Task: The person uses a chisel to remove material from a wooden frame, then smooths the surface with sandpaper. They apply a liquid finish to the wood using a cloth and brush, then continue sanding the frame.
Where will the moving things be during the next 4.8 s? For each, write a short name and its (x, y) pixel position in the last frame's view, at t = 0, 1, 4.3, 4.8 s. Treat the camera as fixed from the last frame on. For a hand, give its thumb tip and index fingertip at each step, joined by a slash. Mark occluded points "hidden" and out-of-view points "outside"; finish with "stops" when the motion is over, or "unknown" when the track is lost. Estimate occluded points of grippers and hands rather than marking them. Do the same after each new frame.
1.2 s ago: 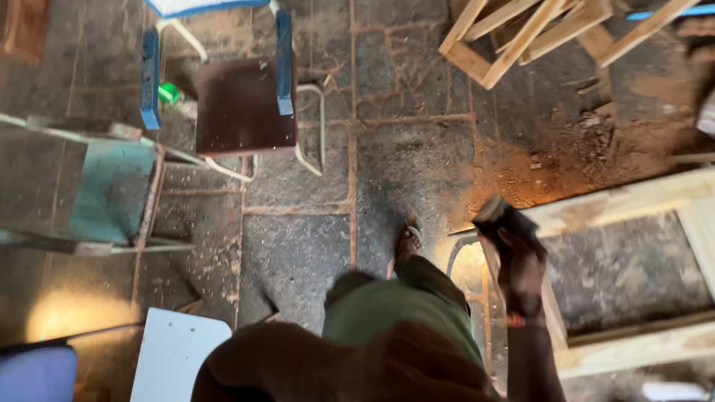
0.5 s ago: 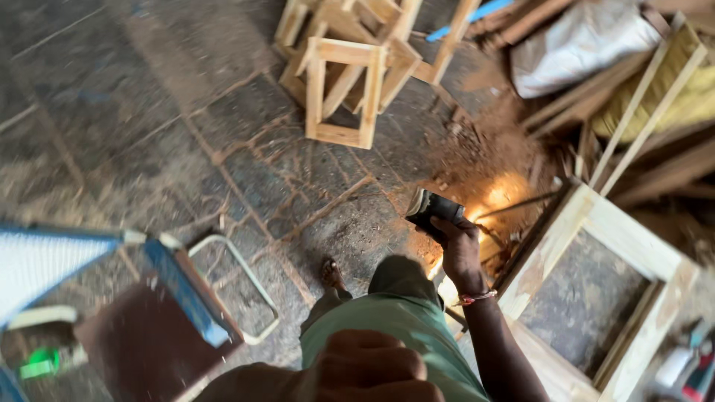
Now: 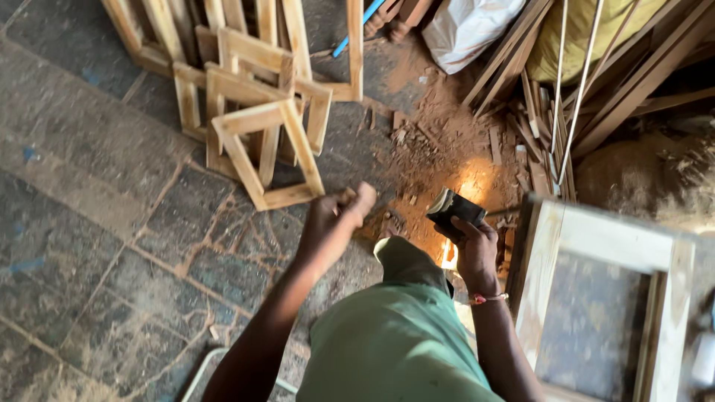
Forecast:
folded dark sandpaper: (456, 213) outside (529, 14) (502, 244)
left hand: (362, 202)/(358, 226) outside unknown
right hand: (457, 218)/(452, 212) outside (527, 10)/(534, 20) (500, 237)/(513, 254)

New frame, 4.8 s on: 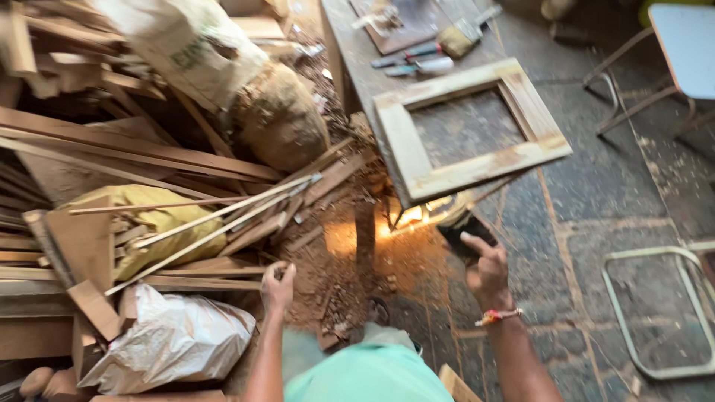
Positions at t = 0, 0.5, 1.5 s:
folded dark sandpaper: (466, 232) (494, 220) (415, 111)
left hand: (288, 267)/(281, 266) (345, 193)/(349, 204) (361, 171)/(375, 199)
right hand: (464, 237)/(464, 220) (498, 220)/(498, 206) (418, 122)/(404, 112)

